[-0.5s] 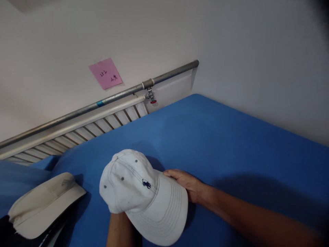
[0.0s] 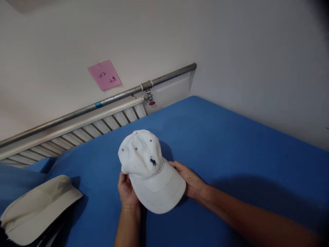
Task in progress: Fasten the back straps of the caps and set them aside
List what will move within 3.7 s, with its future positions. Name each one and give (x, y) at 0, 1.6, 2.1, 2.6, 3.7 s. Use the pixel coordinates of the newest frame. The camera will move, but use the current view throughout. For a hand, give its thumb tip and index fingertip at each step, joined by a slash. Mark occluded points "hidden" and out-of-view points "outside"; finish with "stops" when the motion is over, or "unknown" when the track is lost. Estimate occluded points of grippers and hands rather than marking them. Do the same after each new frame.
white baseball cap with dark pony logo: (150, 170) (161, 195) (182, 200) (166, 194) (137, 170)
right hand: (166, 163)/(165, 167) (190, 179)/(174, 171) unknown

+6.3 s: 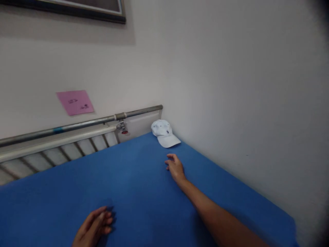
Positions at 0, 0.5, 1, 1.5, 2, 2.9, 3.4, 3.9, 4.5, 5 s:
beige baseball cap: outside outside outside (55, 184) outside (112, 225) (103, 233) (111, 233) outside outside
left hand: (109, 213)/(107, 206) outside outside (41, 246)/outside (68, 225)/(75, 215) outside outside outside outside outside
right hand: (168, 160)/(167, 156) (121, 212)/(119, 212) (124, 214)/(123, 218) (129, 207)/(126, 200) (120, 241)/(117, 244) (132, 216)/(128, 206) outside outside (109, 239)/outside outside

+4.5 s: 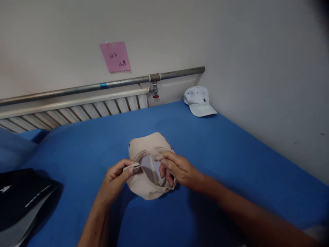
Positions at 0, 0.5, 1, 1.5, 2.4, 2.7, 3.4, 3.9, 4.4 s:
left hand: (133, 167)/(136, 167) (137, 167)/(139, 167) (135, 171)/(135, 167) (134, 170)/(133, 169) (135, 171)/(135, 169) (135, 170)/(134, 168) (138, 169)/(137, 167) (140, 170)/(138, 167) (141, 170)/(137, 167)
right hand: (160, 160)/(157, 166) (150, 163)/(149, 168) (150, 169)/(151, 174) (148, 173)/(147, 178) (147, 174)/(147, 179) (146, 173)/(147, 180) (145, 171)/(147, 176) stops

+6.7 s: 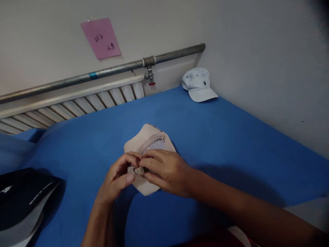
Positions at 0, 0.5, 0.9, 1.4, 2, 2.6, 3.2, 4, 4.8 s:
left hand: (136, 174)/(137, 168) (138, 176)/(138, 186) (137, 177)/(134, 188) (132, 166)/(136, 165) (147, 178)/(137, 184) (145, 180)/(136, 185) (144, 174)/(137, 180) (146, 178)/(145, 176) (143, 169)/(143, 159)
right hand: (146, 171)/(140, 167) (149, 174)/(143, 168) (152, 175)/(146, 171) (154, 170)/(150, 164) (151, 179)/(149, 167) (149, 177)/(153, 179) (147, 174)/(158, 176) (151, 171)/(148, 166) (146, 170)/(136, 169)

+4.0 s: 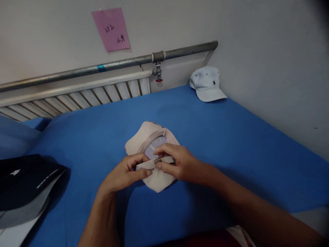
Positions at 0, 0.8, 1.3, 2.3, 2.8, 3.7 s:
beige baseball cap: (153, 154) (153, 151) (151, 151) (147, 153) stops
left hand: (152, 172)/(150, 170) (149, 163)/(149, 154) (143, 156)/(146, 151) (147, 165)/(147, 163) (144, 160)/(143, 158) (150, 157)/(146, 157)
right hand: (157, 166)/(155, 160) (152, 165)/(142, 162) (154, 159)/(145, 158) (152, 161)/(157, 159) (153, 165)/(156, 164) (155, 158)/(155, 159)

